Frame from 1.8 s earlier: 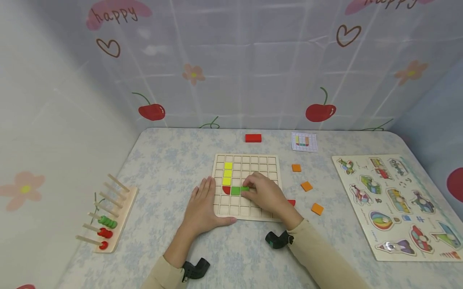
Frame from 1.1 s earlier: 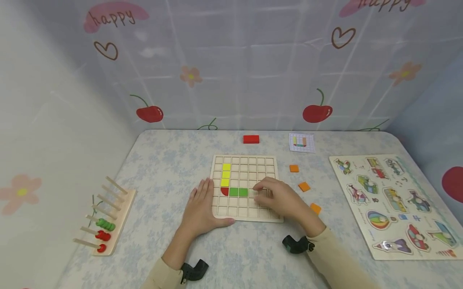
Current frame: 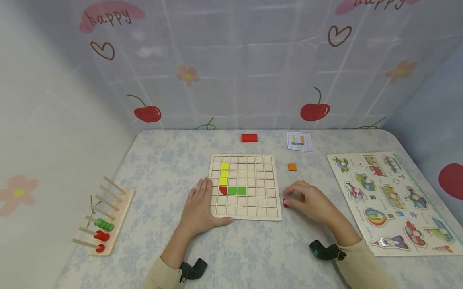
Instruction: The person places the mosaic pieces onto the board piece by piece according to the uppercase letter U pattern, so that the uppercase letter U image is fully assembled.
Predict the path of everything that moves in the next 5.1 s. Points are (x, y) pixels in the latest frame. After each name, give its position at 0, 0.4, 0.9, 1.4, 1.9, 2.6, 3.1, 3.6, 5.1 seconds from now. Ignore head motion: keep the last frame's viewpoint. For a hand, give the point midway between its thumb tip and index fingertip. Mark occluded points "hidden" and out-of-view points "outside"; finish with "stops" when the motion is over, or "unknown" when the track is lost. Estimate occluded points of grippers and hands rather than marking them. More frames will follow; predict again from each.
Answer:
red quarter-circle tile: (287, 204) (288, 201) (288, 201) (283, 194) (255, 189) (251, 190) stops
right hand: (285, 199) (285, 202) (286, 204) (281, 197) (253, 191) (249, 194) (251, 187) (273, 181) (302, 183)

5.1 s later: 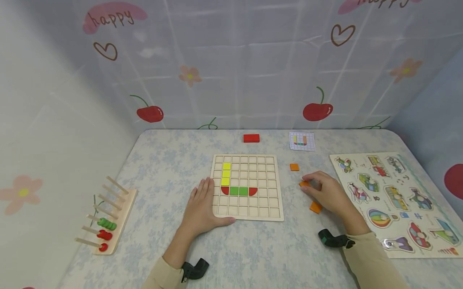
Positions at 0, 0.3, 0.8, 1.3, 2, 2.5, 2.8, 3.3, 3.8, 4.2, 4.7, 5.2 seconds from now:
orange square tile: (305, 185) (305, 185) (303, 185) (281, 182) (254, 181) stops
right hand: (304, 184) (305, 184) (304, 184) (280, 182) (253, 182) (253, 183) (254, 185) (269, 172) (292, 164) stops

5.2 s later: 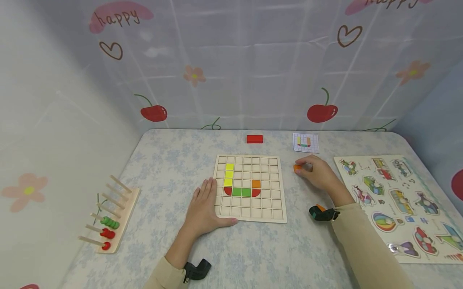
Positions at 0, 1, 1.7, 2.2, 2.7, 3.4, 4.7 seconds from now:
orange square tile: (298, 168) (280, 167) (257, 174) stops
right hand: (298, 168) (280, 167) (255, 175) (258, 177) (284, 185) (318, 203) (317, 209)

